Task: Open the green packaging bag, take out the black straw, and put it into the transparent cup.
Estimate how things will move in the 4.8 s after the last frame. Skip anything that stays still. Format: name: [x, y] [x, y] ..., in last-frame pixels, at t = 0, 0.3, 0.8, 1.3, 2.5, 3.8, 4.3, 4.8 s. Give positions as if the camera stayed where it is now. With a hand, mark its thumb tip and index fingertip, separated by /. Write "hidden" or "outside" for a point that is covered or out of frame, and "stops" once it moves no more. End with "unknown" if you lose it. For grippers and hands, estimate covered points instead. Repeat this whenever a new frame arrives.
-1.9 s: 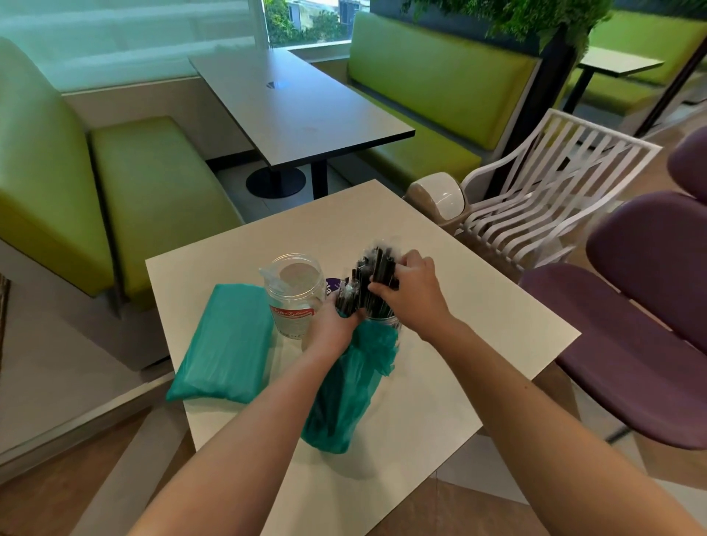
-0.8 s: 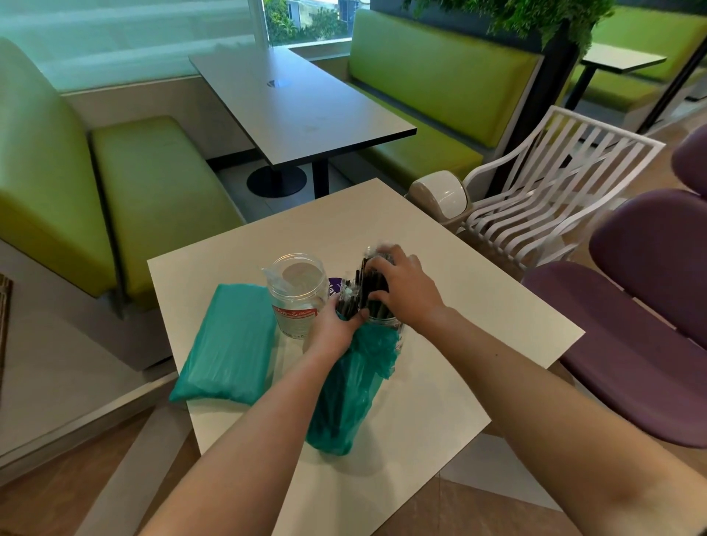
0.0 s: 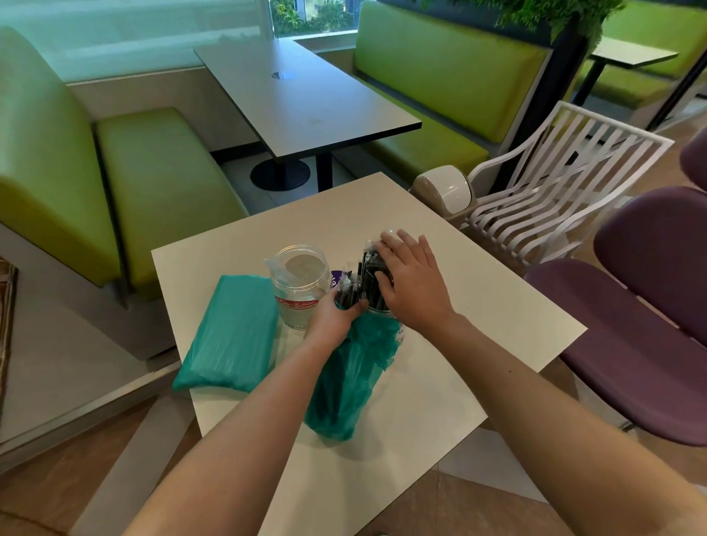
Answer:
opened green plastic bag: [350, 376] [338, 380] [331, 410] [335, 407] [348, 377] stops
bunch of wrapped black straws: hidden hidden hidden [333, 328] [402, 228] hidden hidden hidden
left hand: [368, 298]/[351, 291] [346, 300]/[332, 298] [333, 313]/[328, 312] [321, 321]/[320, 316] [371, 298]/[353, 281] [366, 301]/[351, 276] [370, 296]/[351, 277] [371, 299]/[355, 276]
right hand: [381, 270]/[378, 242] [354, 309]/[354, 304] [312, 347]/[327, 334] [322, 339]/[322, 328] [394, 218]/[395, 211] [361, 282]/[371, 239] [382, 272]/[375, 250] [380, 270]/[380, 247]

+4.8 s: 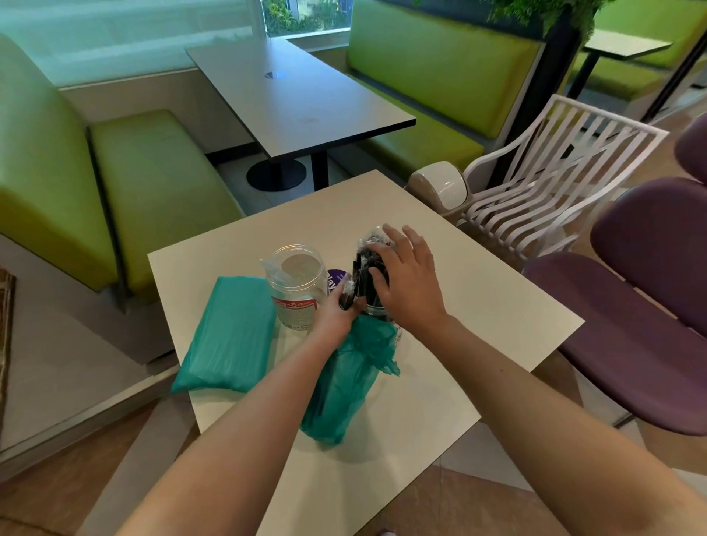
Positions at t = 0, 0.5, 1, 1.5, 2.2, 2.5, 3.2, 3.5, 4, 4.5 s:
opened green plastic bag: [347, 380] [328, 378] [331, 399] [326, 394] [346, 370] [335, 369] [344, 363] stops
bunch of wrapped black straws: [347, 301] [311, 310] [315, 323] [336, 316] [362, 292] [389, 248] [395, 239] [383, 275] hidden hidden
left hand: [368, 297]/[351, 274] [326, 293]/[329, 301] [324, 301]/[327, 304] [323, 312]/[330, 304] [330, 290]/[346, 296] [348, 293]/[348, 300] [371, 301]/[351, 273] stops
right hand: [375, 267]/[374, 244] [344, 315]/[336, 310] [310, 345]/[312, 335] [321, 317]/[319, 307] [345, 284]/[349, 290] [381, 219]/[382, 219] [383, 224]/[388, 214] [372, 275]/[393, 271] [365, 268]/[359, 236] [372, 280]/[367, 249]

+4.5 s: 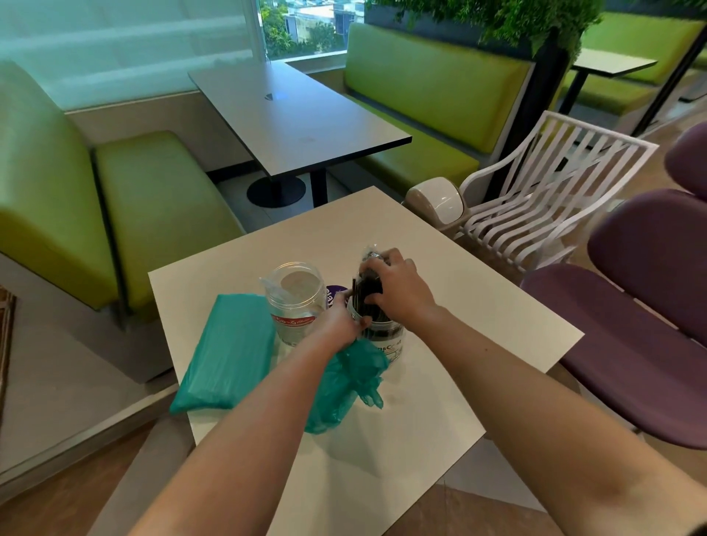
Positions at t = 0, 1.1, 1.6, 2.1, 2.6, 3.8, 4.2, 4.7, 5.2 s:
opened green plastic bag: [344, 382] [326, 403] [312, 412] [312, 424] [300, 414] [312, 420] [311, 421] [323, 414] [380, 435]
left hand: [368, 318]/[349, 292] [347, 325]/[341, 325] [339, 411]/[337, 386] [325, 432]/[312, 408] [311, 421]/[298, 405] [292, 402]/[301, 389] [279, 383]/[296, 366] [303, 413]/[304, 381] [366, 427]/[367, 408]
right hand: [370, 296]/[365, 266] [314, 385]/[338, 330] [341, 367]/[334, 355] [318, 382]/[333, 362] [330, 367]/[366, 350] [340, 393]/[324, 388] [304, 427]/[310, 402] [339, 405]/[326, 382] [421, 425]/[403, 414]

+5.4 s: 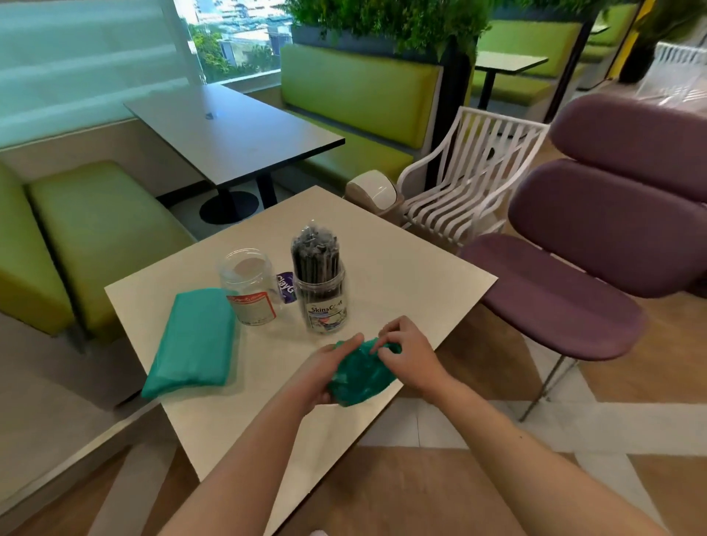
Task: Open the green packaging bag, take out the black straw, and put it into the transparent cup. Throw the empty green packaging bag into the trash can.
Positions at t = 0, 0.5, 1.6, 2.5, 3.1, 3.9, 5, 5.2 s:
opened green plastic bag: [362, 372] [426, 354] [417, 228] [392, 189] [377, 207] hidden hidden hidden
left hand: [364, 339]/[360, 355] [425, 342]/[421, 347] [414, 228]/[406, 228] [375, 190]/[365, 191] [370, 195]/[358, 192] [392, 215]/[389, 218] [368, 336]/[352, 333] [335, 360]/[320, 357]
right hand: [378, 348]/[373, 354] [420, 369]/[428, 347] [423, 222]/[420, 218] [396, 186]/[395, 181] [379, 202]/[376, 201] [411, 212]/[407, 214] [390, 328]/[378, 321] [353, 357]/[342, 348]

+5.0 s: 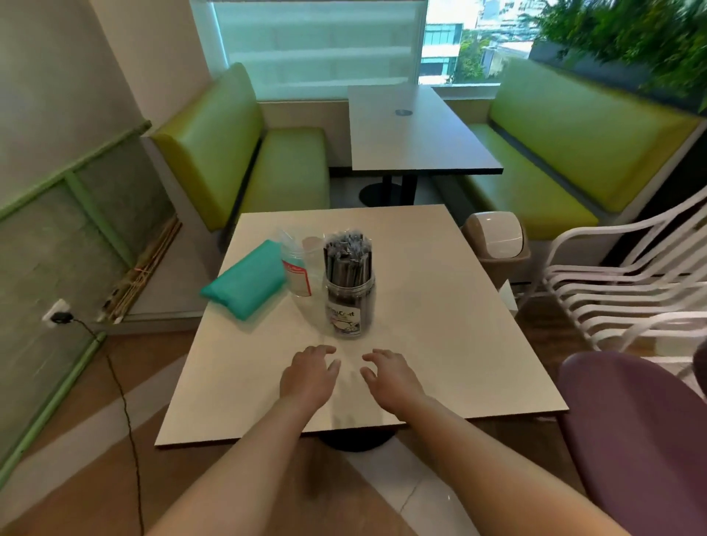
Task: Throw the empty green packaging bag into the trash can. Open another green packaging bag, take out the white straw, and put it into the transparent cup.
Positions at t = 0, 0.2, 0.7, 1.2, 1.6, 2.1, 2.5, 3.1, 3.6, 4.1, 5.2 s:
full green plastic package: [250, 280] [250, 280] [250, 280] [250, 280] [267, 288] [269, 289] [268, 257] [252, 244] [259, 247] [253, 244] [240, 241]
left hand: [337, 356]/[333, 345] [292, 354]/[290, 344] [199, 321]/[201, 314] [212, 285]/[215, 279] [234, 270]/[228, 258] [234, 275]/[240, 271] [230, 259]/[238, 241] [234, 195]/[241, 195] [229, 206]/[242, 197] [194, 226]/[218, 206] [214, 223]/[218, 205]
right hand: [363, 363]/[364, 351] [308, 363]/[313, 350] [223, 324]/[238, 318] [239, 288]/[253, 287] [249, 280]/[268, 281] [244, 284]/[269, 279] [240, 232]/[248, 234] [234, 218]/[252, 213] [235, 215]/[243, 212] [239, 232]/[229, 236] [202, 191]/[220, 191]

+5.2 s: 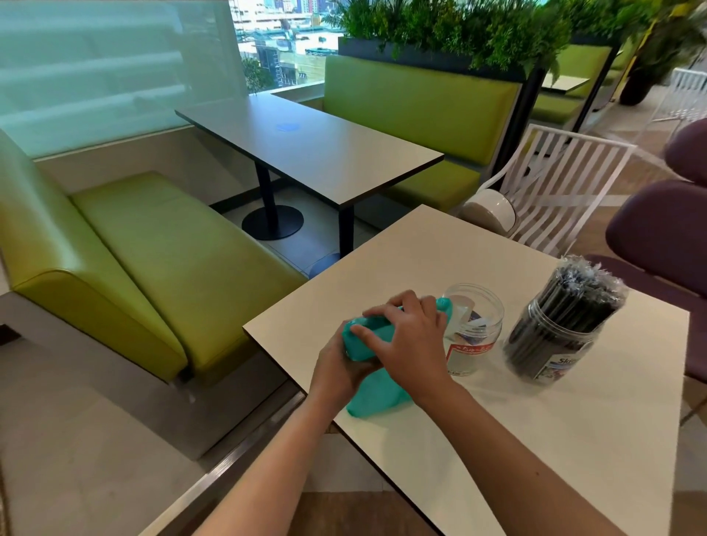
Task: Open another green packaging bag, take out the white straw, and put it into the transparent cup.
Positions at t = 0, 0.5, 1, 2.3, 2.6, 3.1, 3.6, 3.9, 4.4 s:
full green plastic package: [382, 359] [386, 359] [378, 354] [373, 326] [388, 331] [418, 380] [411, 377] [404, 360] [401, 350]
left hand: [381, 360]/[373, 330] [398, 346]/[368, 298] [370, 324]/[360, 315] [368, 303]/[354, 298] [388, 310]/[372, 301] [407, 362]/[396, 332] [404, 376]/[407, 345] [398, 363]/[383, 332] [378, 291]/[381, 284]
right hand: [355, 324]/[367, 308] [377, 305]/[379, 306] [457, 276]/[451, 278] [352, 370]/[389, 324] [385, 359]/[399, 319] [446, 369]/[432, 350] [436, 336]/[425, 323] [419, 313]/[420, 307] [414, 289]/[422, 275]

